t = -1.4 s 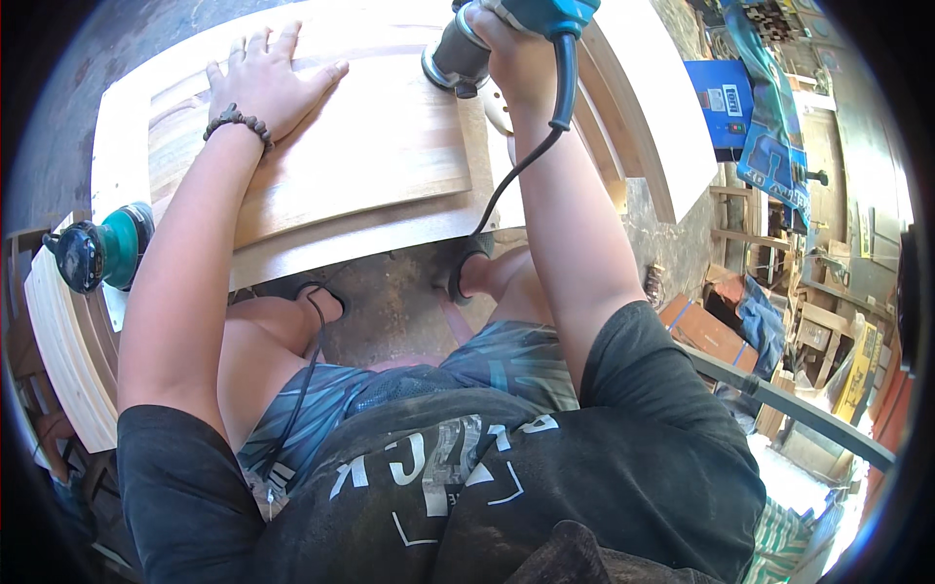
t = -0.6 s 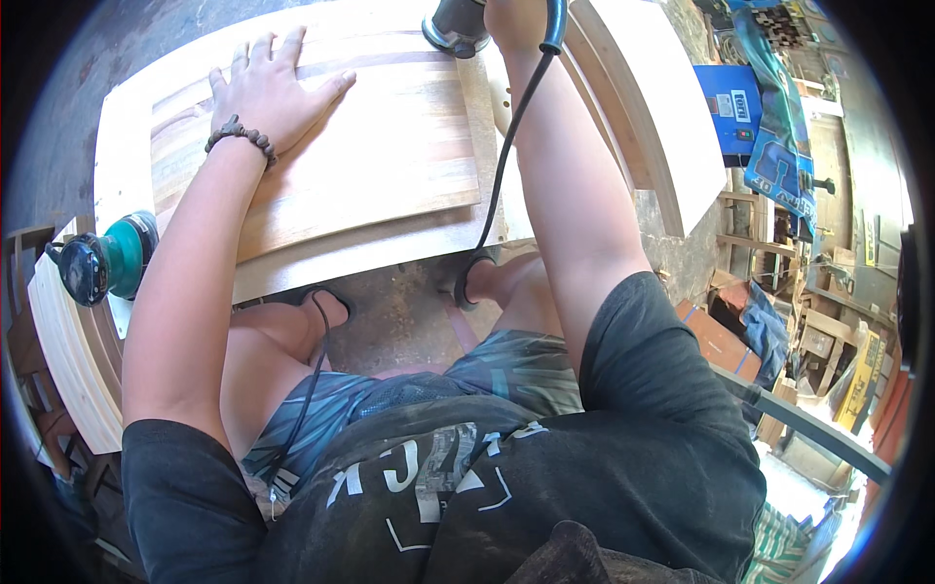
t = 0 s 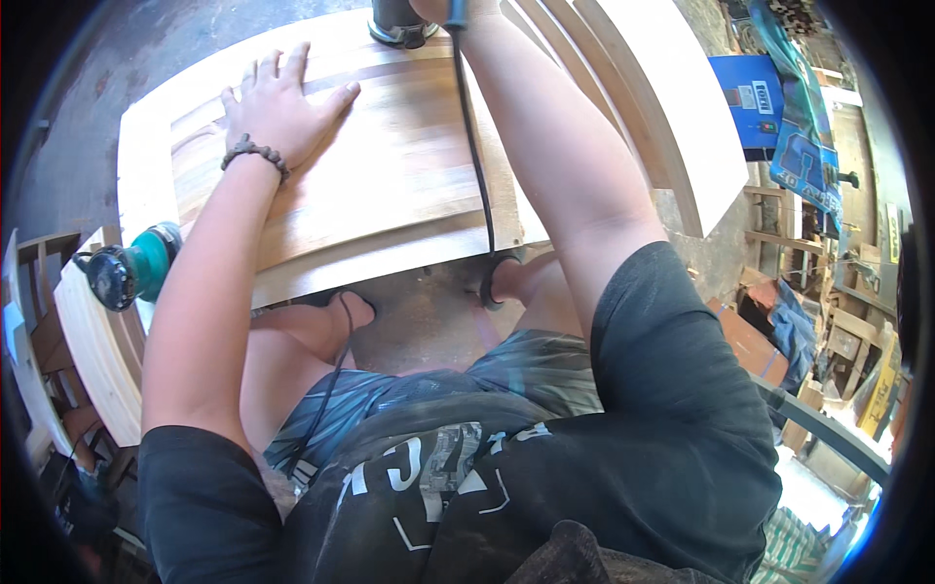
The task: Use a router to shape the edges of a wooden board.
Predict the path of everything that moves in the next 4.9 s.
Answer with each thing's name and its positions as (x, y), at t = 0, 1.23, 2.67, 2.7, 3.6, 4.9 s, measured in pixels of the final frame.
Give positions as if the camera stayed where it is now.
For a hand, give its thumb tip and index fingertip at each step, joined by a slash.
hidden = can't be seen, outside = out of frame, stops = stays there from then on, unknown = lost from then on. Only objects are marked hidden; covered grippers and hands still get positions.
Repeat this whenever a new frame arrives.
teal and silver trim router: (400, 18) (462, 45) (556, 168) (556, 170) (668, 257) (652, 243)
pale wooden board: (343, 158) (336, 152) (344, 142) (345, 142) (328, 143) (319, 149)
left hand: (344, 91)/(299, 44) (340, 86)/(296, 42) (340, 81)/(297, 39) (340, 81)/(296, 39) (322, 78)/(284, 39) (461, 182)/(452, 153)
right hand: outside outside (494, 177)/(519, 146) (495, 180)/(519, 150) (614, 250)/(666, 206) (611, 262)/(629, 221)

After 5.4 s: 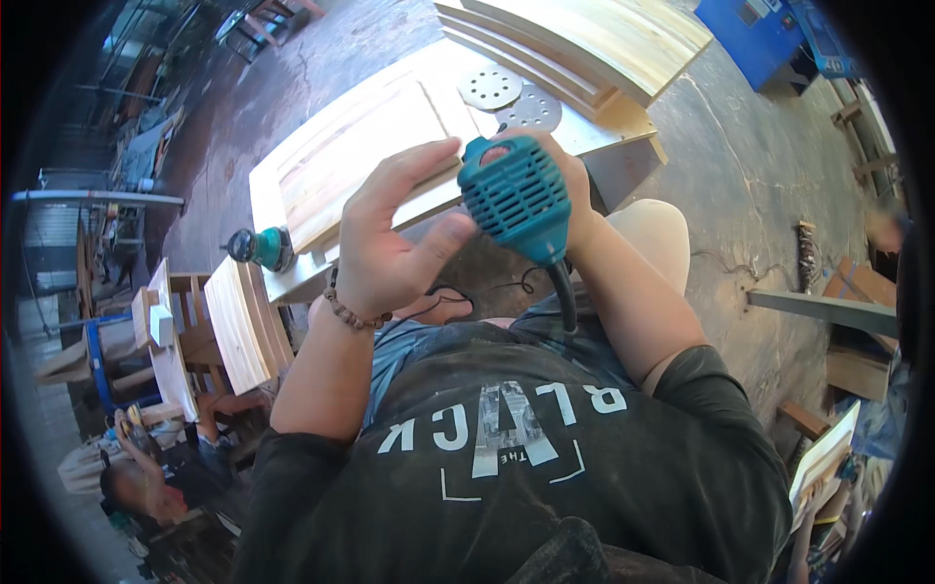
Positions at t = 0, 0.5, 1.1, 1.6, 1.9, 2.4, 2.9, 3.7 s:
teal and silver trim router: (514, 190) (501, 252) (495, 282) (496, 275) (495, 277) (484, 256) (412, 245) (271, 265)
left hand: (464, 214)/(454, 161) (481, 306)/(455, 212) (479, 345)/(472, 242) (480, 344)/(461, 238) (480, 331)/(474, 234) (465, 315)/(428, 223) (432, 280)/(366, 245) (241, 337)/(248, 296)
right hand: (480, 222)/(493, 143) (479, 252)/(482, 186) (478, 273)/(474, 222) (483, 267)/(480, 211) (482, 268)/(477, 214) (476, 252)/(463, 195) (418, 258)/(389, 226) (496, 323)/(496, 299)

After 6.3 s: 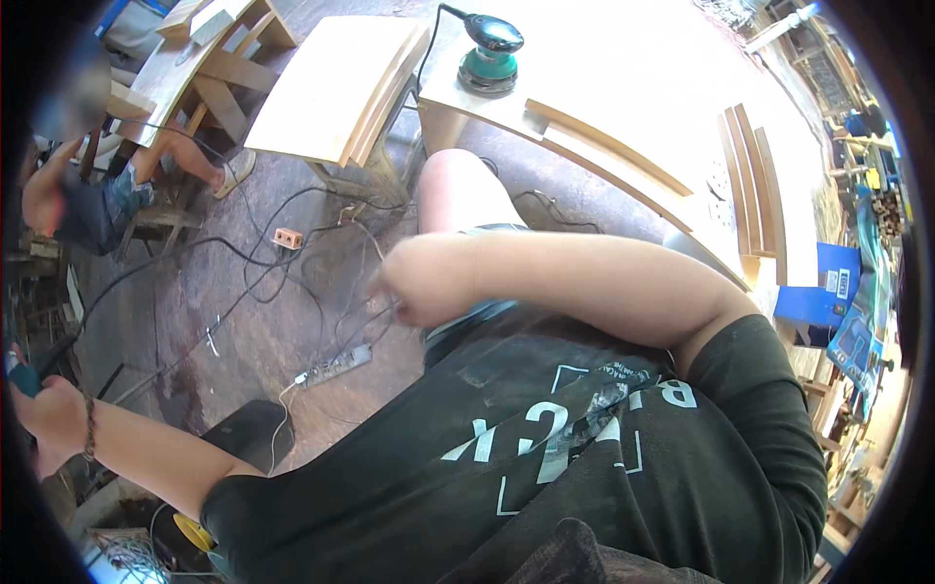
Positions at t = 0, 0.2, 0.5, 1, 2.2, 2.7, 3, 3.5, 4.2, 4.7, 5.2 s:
teal and silver trim router: hidden hidden (91, 187) (232, 181) (299, 75) (295, 81) (325, 50) (310, 71) stops
white sanding disc: (720, 179) (720, 179) (720, 179) (720, 179) (720, 179) (720, 179) (720, 179) (708, 171) (681, 175) (660, 188) (666, 207)
right hand: (412, 302)/(384, 287) (466, 289)/(438, 258) (600, 218)/(595, 192) (609, 257)/(607, 236) (639, 289)/(643, 268) (634, 284)/(637, 263) (655, 276)/(660, 259) (709, 187)/(712, 180) (698, 196)/(693, 186) (647, 227)/(677, 186) (691, 207)/(687, 192)

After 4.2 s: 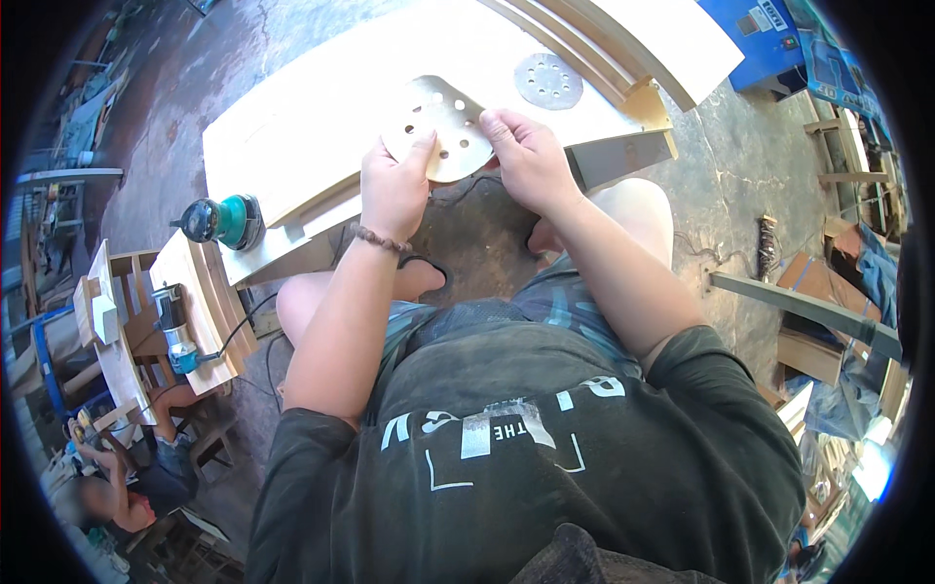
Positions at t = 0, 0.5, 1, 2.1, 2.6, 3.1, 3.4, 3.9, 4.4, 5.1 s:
white sanding disc: (437, 130) (423, 176) (450, 183) (518, 84) (515, 73) stops
grey sanding disc: (548, 80) (548, 80) (548, 80) (616, 66) (503, 125) (505, 104) (460, 131) (442, 83) (425, 39) (444, 56)
pale wooden board: (348, 124) (348, 124) (348, 124) (348, 124) (348, 124) (348, 124) (354, 121) (380, 144) (384, 143) (385, 138)
left hand: (430, 132)/(433, 123) (385, 148)/(434, 143) (402, 167)/(443, 147) (524, 67)/(492, 58) (503, 111)/(508, 112) (397, 79)/(371, 69) (363, 58)/(329, 45) (375, 68)/(350, 61) stops
right hand: (473, 131)/(469, 116) (438, 238)/(419, 173) (468, 161)/(457, 141) (634, 70)/(632, 68) (524, 118)/(512, 148) (511, 134)/(498, 94) (464, 156)/(453, 117) (398, 65)/(422, 33) (396, 78)/(431, 34) (405, 95)/(438, 48)

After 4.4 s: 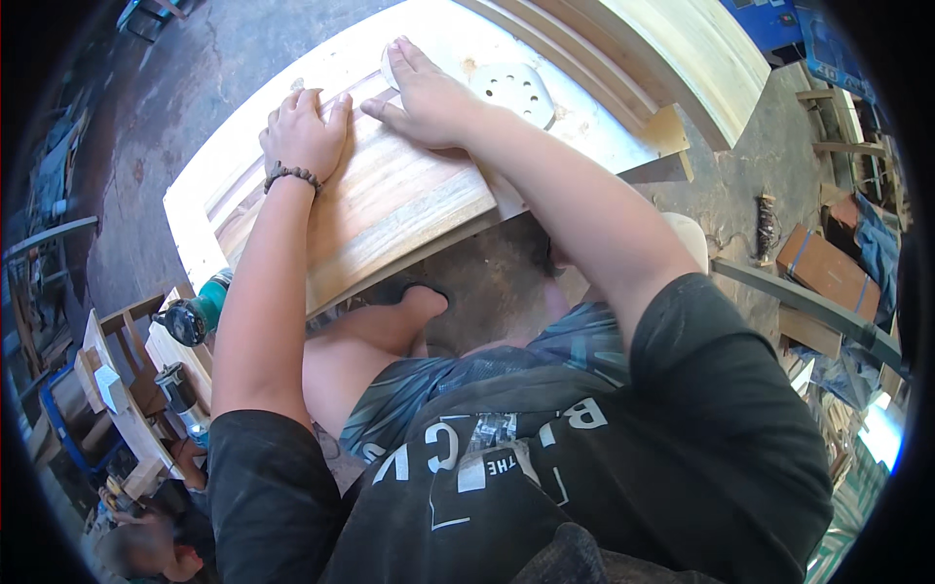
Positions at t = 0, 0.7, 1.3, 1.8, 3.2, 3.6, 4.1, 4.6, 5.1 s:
grey sanding disc: (397, 66) (421, 86) (414, 95) (451, 141) hidden (406, 63) (433, 112) (558, 228) (615, 179)
pale wooden board: (365, 190) (366, 183) (364, 185) hidden (360, 186) (358, 183) (348, 177) (349, 165) (396, 196)
right hand: (369, 123)/(404, 54) (382, 141)/(414, 70) (389, 144)/(414, 68) (421, 179)/(444, 101) (361, 133)/(405, 57) (365, 119)/(393, 50) (393, 174)/(424, 92) (566, 246)/(538, 208) (593, 190)/(576, 145)

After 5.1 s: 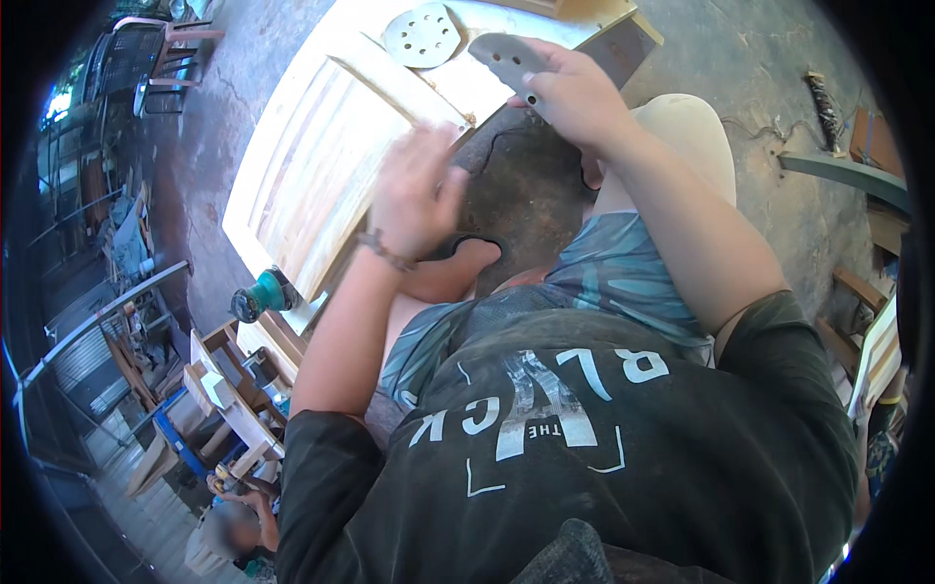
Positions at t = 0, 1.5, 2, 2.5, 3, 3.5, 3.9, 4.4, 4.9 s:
grey sanding disc: (508, 64) (406, 125) (386, 99) (374, 88) (413, 119) (428, 116) (402, 99) (370, 80) hidden
pale wooden board: (339, 164) hidden (333, 175) (323, 180) (327, 185) (324, 188) (317, 184) (319, 179) (317, 192)
right hand: (521, 86)/(492, 54) (380, 180)/(381, 108) (381, 169)/(382, 93) (377, 168)/(378, 89) (399, 187)/(398, 104) (422, 178)/(422, 102) (365, 130)/(367, 65) (362, 131)/(366, 65) (372, 139)/(368, 69)

